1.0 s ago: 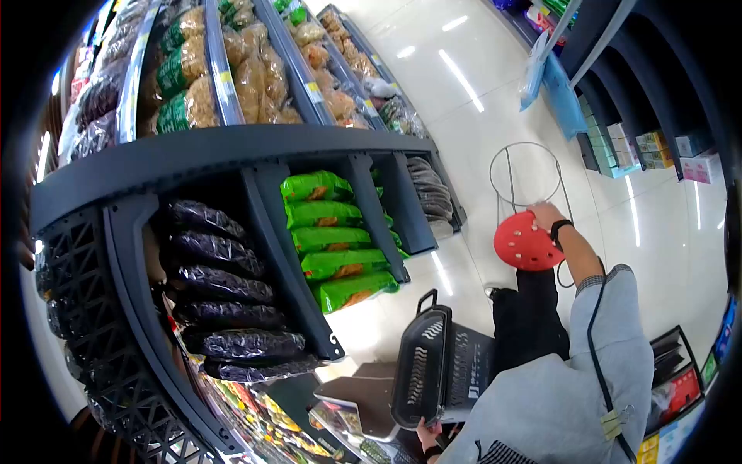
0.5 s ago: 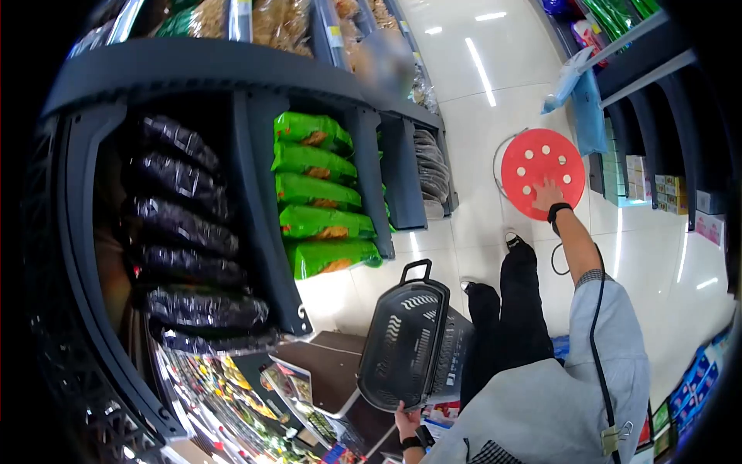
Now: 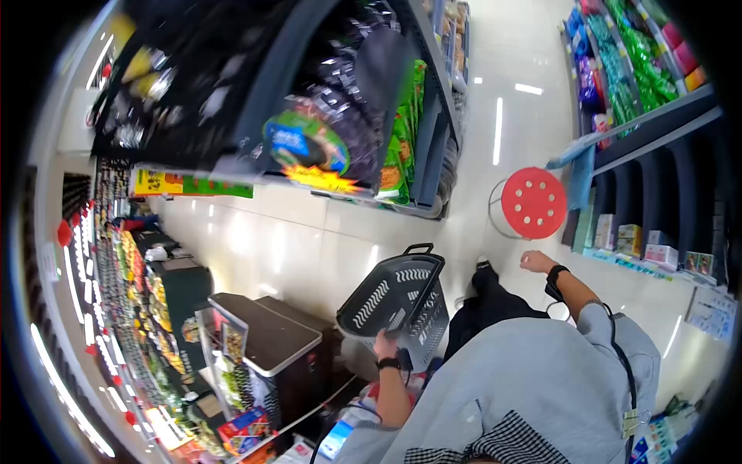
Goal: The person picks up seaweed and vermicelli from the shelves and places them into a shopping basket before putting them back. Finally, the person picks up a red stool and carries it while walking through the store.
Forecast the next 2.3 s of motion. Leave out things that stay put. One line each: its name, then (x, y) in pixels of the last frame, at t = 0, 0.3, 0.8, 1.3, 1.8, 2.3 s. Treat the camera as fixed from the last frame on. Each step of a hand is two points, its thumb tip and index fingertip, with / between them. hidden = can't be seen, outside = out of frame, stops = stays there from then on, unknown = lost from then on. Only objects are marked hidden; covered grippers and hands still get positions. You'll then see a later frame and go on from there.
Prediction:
gray plastic shopping basket: (398, 304) (399, 292) (413, 301) (449, 318) (454, 327) (476, 305)
left hand: (393, 333)/(384, 328) (405, 294)/(408, 298) (425, 311)/(425, 317) (477, 344)/(479, 345) (495, 334)/(501, 333) (500, 276)/(502, 265)
right hand: (520, 263)/(522, 259) (542, 244)/(547, 244) (476, 252)/(470, 244) (474, 279)/(454, 282) (480, 274)/(463, 279) (469, 262)/(454, 263)

